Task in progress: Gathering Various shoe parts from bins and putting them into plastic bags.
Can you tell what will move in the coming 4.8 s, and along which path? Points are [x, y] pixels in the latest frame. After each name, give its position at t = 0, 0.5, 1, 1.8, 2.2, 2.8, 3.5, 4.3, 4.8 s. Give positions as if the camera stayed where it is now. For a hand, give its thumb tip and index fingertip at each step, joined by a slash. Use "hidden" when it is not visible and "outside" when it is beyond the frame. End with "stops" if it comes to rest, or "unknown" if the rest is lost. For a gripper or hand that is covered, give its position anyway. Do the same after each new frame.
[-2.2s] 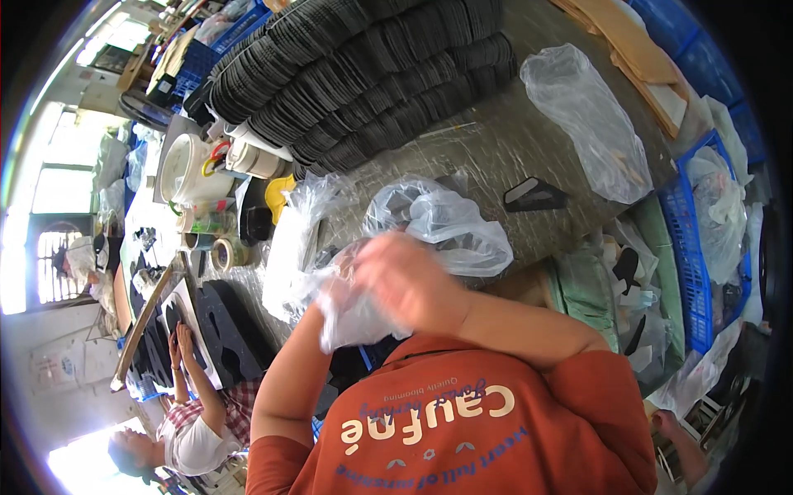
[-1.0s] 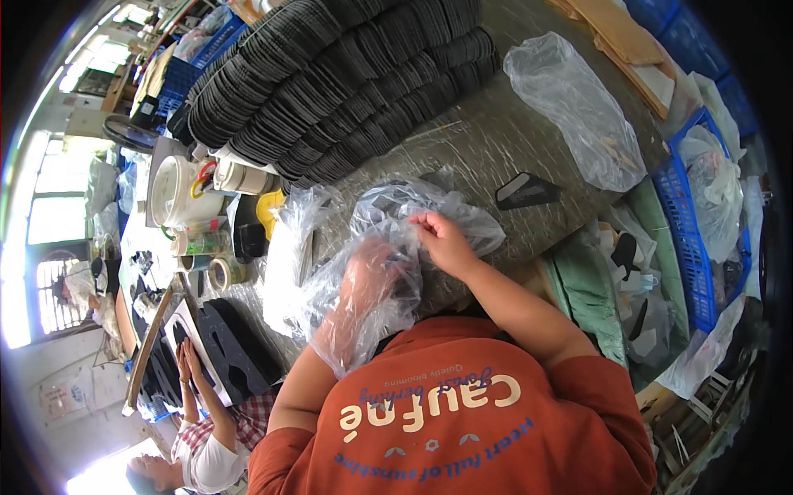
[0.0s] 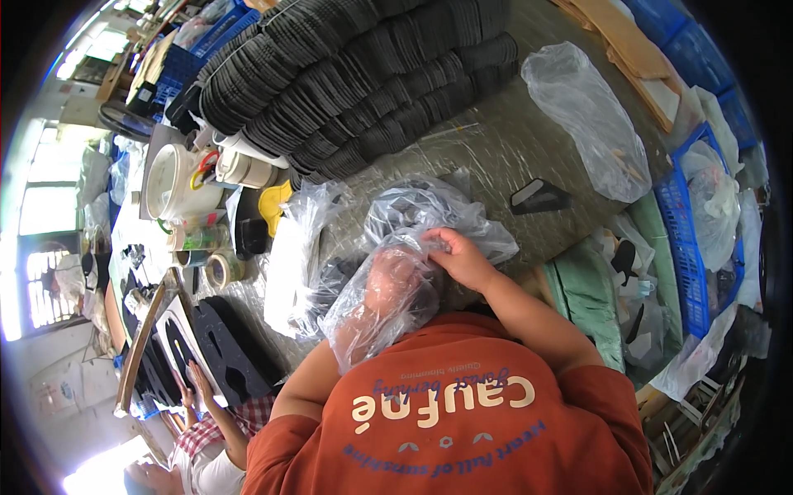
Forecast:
crumpled clear plastic bag: [382, 297] [381, 296] [378, 298] [352, 290] stops
small black adhesive strip: hidden hidden [427, 263] [418, 278] [487, 244] [539, 226] [529, 221] [521, 207] [521, 208]
tan backing paper: hidden hidden hidden hidden [488, 246] [536, 242] [573, 239] [583, 240] [587, 240]
left hand: [412, 276]/[419, 266] [413, 275]/[422, 263] [383, 261]/[383, 257] [330, 282]/[330, 276] [483, 225]/[484, 218] [529, 239]/[540, 225] [510, 225]/[511, 220] [505, 207]/[502, 209] [499, 238]/[503, 211]
right hand: [427, 254]/[420, 241] [428, 257]/[423, 246] [423, 276]/[416, 260] [393, 300]/[390, 268] [506, 264]/[508, 252] [542, 234]/[544, 231] [591, 227]/[596, 227] [544, 238]/[543, 208] [534, 236]/[535, 206]

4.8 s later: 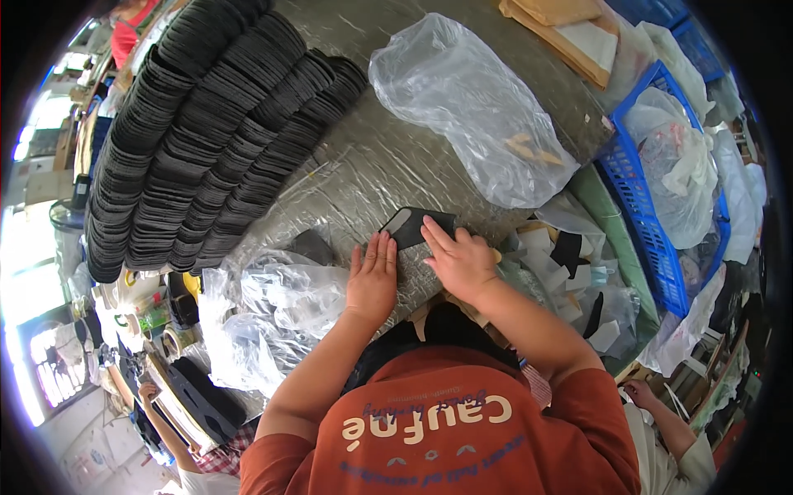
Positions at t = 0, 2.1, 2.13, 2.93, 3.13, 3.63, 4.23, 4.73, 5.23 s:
crumpled clear plastic bag: [258, 349] [285, 350] [284, 352] [259, 361] [301, 371] [289, 327] [302, 271] [386, 233] [350, 221]
clear plastic bag of dark shoe parts: [295, 287] [295, 287] [295, 287] [270, 312] [285, 303] [285, 303] [285, 303] [337, 331] [355, 333]
small clear plastic bag of black pieces: [223, 309] [223, 309] [223, 309] [223, 309] [223, 309] [223, 309] [223, 309] [223, 309] [247, 264]
left hand: [388, 273]/[389, 242] [264, 384]/[241, 355] [262, 385]/[241, 354] [219, 377]/[215, 361] [282, 387]/[261, 348] [252, 362]/[249, 349] [288, 301]/[272, 265] [304, 344]/[254, 305] [278, 326]/[275, 310]
right hand: [425, 265]/[419, 232] [570, 237]/[600, 220] [524, 231]/[559, 195] [327, 301]/[286, 282] [377, 280]/[365, 267] [336, 395]/[276, 253] [269, 306]/[264, 259] [343, 283]/[335, 238] [315, 283]/[315, 246]

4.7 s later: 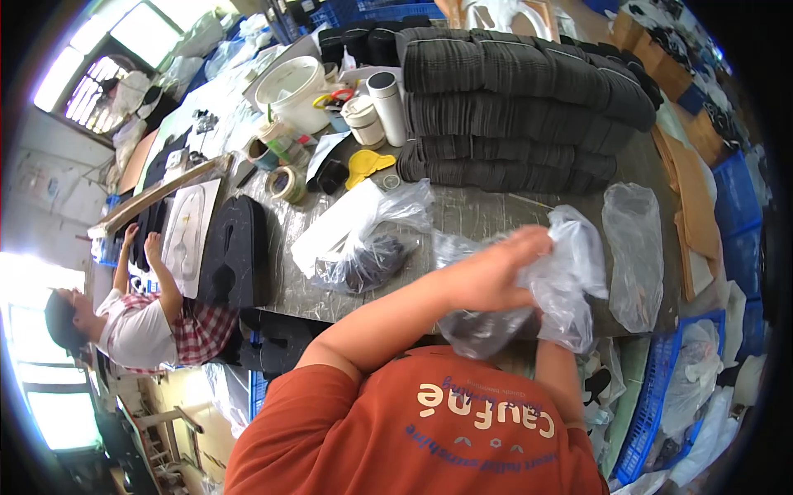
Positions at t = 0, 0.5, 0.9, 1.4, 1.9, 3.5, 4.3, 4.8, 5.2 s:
crumpled clear plastic bag: [565, 278] [554, 254] [606, 358] hidden hidden [588, 307] [590, 281] [555, 318] [596, 320]
clear plastic bag of dark shoe parts: [483, 309] [502, 320] hidden hidden hidden [563, 308] [538, 315] [557, 323] [562, 340]
long clear plastic bag with tan scraps: [633, 255] [633, 255] [633, 255] [647, 263] [693, 274] hidden hidden hidden hidden
small clear plastic bag of black pieces: [369, 245] [494, 211] [595, 316] hidden hidden hidden hidden hidden hidden
left hand: [534, 293]/[554, 244] [482, 268]/[483, 256] [582, 323]/[587, 316] [639, 220]/[641, 216] [678, 305]/[702, 227] [590, 344]/[611, 322] [551, 317]/[566, 270] [535, 293]/[530, 291] [489, 296]/[496, 290]
right hand: [536, 282]/[534, 254] [517, 267]/[525, 247] unknown

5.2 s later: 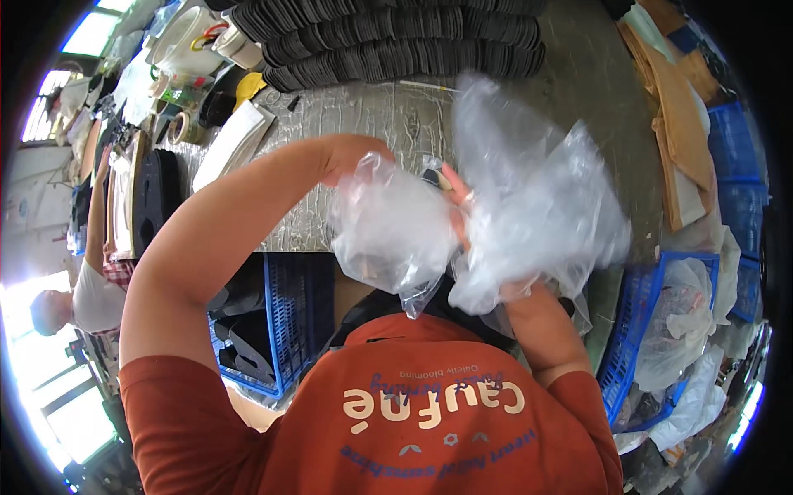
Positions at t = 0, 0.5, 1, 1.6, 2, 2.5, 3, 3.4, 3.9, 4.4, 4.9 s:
crumpled clear plastic bag: [527, 229] [525, 154] [465, 158] [491, 112] [564, 143] [592, 40] [397, 196] [390, 217] [383, 227] [377, 174] [357, 166]
clear plastic bag of dark shoe parts: [477, 254] [440, 196] [420, 222] [427, 212] [365, 122] [417, 231] [450, 241] [423, 257] [417, 237] [412, 195] [387, 200]
left hand: [370, 197]/[386, 190] [391, 180]/[374, 146] [417, 140]/[410, 124] [366, 188]/[358, 164] [379, 186]/[382, 139] [365, 87]/[369, 71] [377, 178]/[387, 169] [384, 161]/[392, 154] [357, 212]/[357, 195] [359, 172]/[370, 161] [381, 182]/[360, 159]
right hand: [468, 206]/[451, 208] [450, 147]/[434, 137] [405, 171]/[406, 146] [424, 135]/[409, 134] [505, 147]/[482, 151] [623, 46]/[573, 45] [417, 172]/[402, 150] [394, 197]/[382, 168] [377, 203]/[374, 194] [364, 167]/[372, 153] [375, 128]/[364, 146]

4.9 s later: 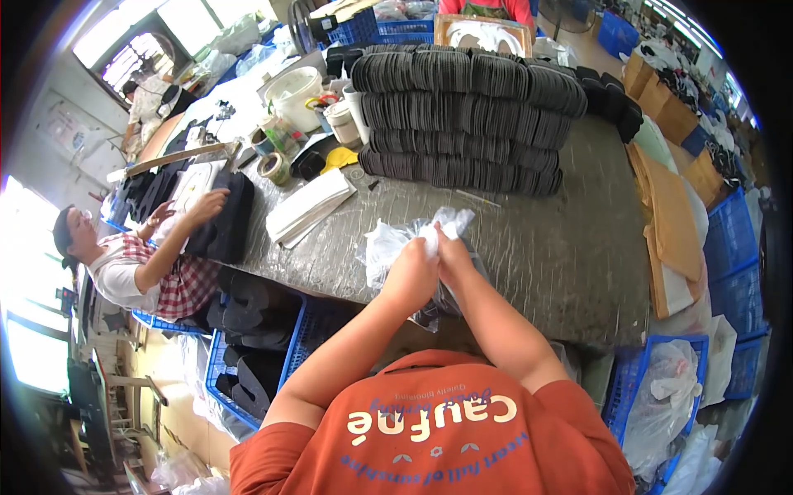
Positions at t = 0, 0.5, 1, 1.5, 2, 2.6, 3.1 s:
crumpled clear plastic bag: [415, 247] [426, 261] [432, 246] [423, 247] [426, 258] [536, 346] hidden
clear plastic bag of dark shoe parts: [431, 278] [430, 281] [429, 289] [427, 289] [437, 288] [552, 361] outside
left hand: [433, 261]/[421, 242] [406, 271]/[400, 243] [415, 261]/[414, 244] [417, 255]/[409, 246] [419, 258]/[421, 247] [547, 314]/[547, 315] [612, 354]/[612, 349]
right hand: [433, 222]/[420, 235] [425, 264]/[425, 245] [419, 257]/[416, 240] [418, 260]/[417, 248] [403, 269]/[419, 246] [537, 353]/[550, 342] unknown

